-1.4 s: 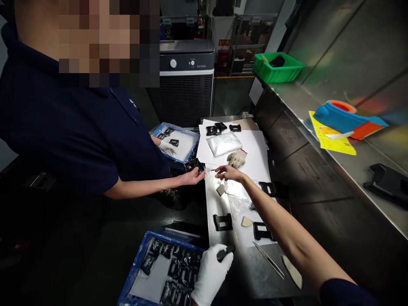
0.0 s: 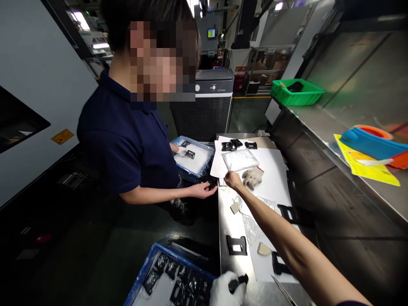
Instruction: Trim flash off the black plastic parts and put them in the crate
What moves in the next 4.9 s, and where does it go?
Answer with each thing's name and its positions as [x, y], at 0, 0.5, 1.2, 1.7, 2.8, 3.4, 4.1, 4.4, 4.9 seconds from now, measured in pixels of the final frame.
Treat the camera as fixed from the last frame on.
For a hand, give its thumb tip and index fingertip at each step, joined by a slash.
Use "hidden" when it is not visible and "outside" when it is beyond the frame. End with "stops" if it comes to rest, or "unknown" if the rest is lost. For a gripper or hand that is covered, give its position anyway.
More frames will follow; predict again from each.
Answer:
black plastic part: [238, 283] [232, 282] [237, 285] [234, 270] outside outside outside outside outside
slim metal trimming tool: [284, 292] [284, 292] [284, 292] [294, 305] outside outside outside hidden hidden
left hand: [208, 183]/[212, 183] [210, 180]/[211, 181] [243, 289]/[245, 291] [243, 276]/[238, 267] outside outside outside outside outside
right hand: [221, 177]/[224, 176] [218, 177]/[221, 177] [220, 175]/[222, 177] [289, 290]/[293, 292] outside outside outside outside outside

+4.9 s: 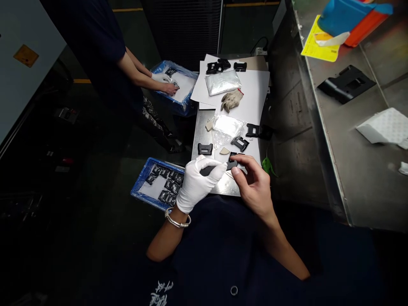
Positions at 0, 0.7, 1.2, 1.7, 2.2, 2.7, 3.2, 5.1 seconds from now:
black plastic part: [220, 168] [221, 171] [217, 169] [223, 167] [207, 158] [212, 156] [215, 159] [220, 175]
slim metal trimming tool: hidden hidden hidden hidden [227, 174] [226, 168] [233, 163] [240, 167]
left hand: [224, 164]/[223, 169] [223, 175]/[224, 169] [227, 172]/[221, 169] [222, 168]/[221, 172] [207, 170]/[204, 171] [214, 168]/[211, 168] [216, 172]/[215, 175] [214, 158]/[212, 148]
right hand: [234, 168]/[231, 160] [226, 167]/[228, 159] [232, 162]/[228, 156] [229, 162]/[226, 154] [228, 175]/[227, 174] [221, 167]/[226, 171] [224, 159]/[229, 165] [225, 166]/[226, 164]

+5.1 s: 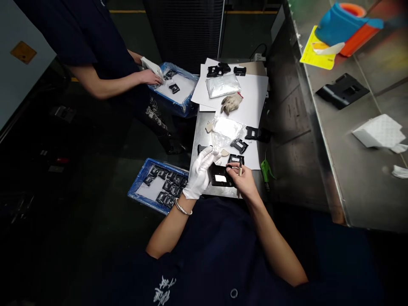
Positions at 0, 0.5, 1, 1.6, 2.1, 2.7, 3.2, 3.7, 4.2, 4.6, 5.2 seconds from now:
black plastic part: [221, 176] [217, 172] [212, 167] [215, 171] [218, 175] [221, 176] [224, 180] [222, 179] [212, 175] [209, 172] [206, 176]
slim metal trimming tool: [240, 168] [236, 169] [222, 176] [226, 178] [228, 177] [232, 175] [236, 168] [234, 162] [233, 174] stops
right hand: [225, 168]/[227, 166] [236, 171]/[234, 173] [224, 176]/[225, 180] [228, 177]/[229, 180] [228, 175]/[230, 178] [230, 172]/[233, 176] [233, 167]/[235, 171] [235, 160]/[236, 165] [242, 171]/[244, 166] [259, 179]/[266, 176] [244, 183]/[251, 181]

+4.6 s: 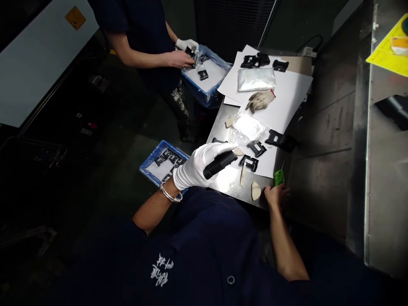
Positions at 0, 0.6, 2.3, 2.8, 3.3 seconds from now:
black plastic part: [220, 164] [215, 168] hidden hidden [212, 153]
beige teardrop sponge: [256, 191] [258, 186] hidden hidden [168, 131]
left hand: [224, 168]/[238, 146] [219, 173]/[227, 155] unknown
right hand: [269, 188]/[278, 186] [251, 187]/[259, 187] [222, 164]/[221, 163] [210, 159]/[211, 160] [211, 156]/[210, 157]

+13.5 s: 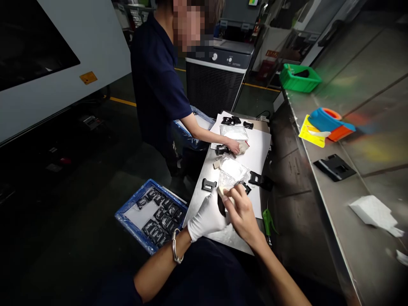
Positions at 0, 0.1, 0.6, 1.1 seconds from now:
beige teardrop sponge: [222, 192] [219, 202] [223, 201] [227, 197]

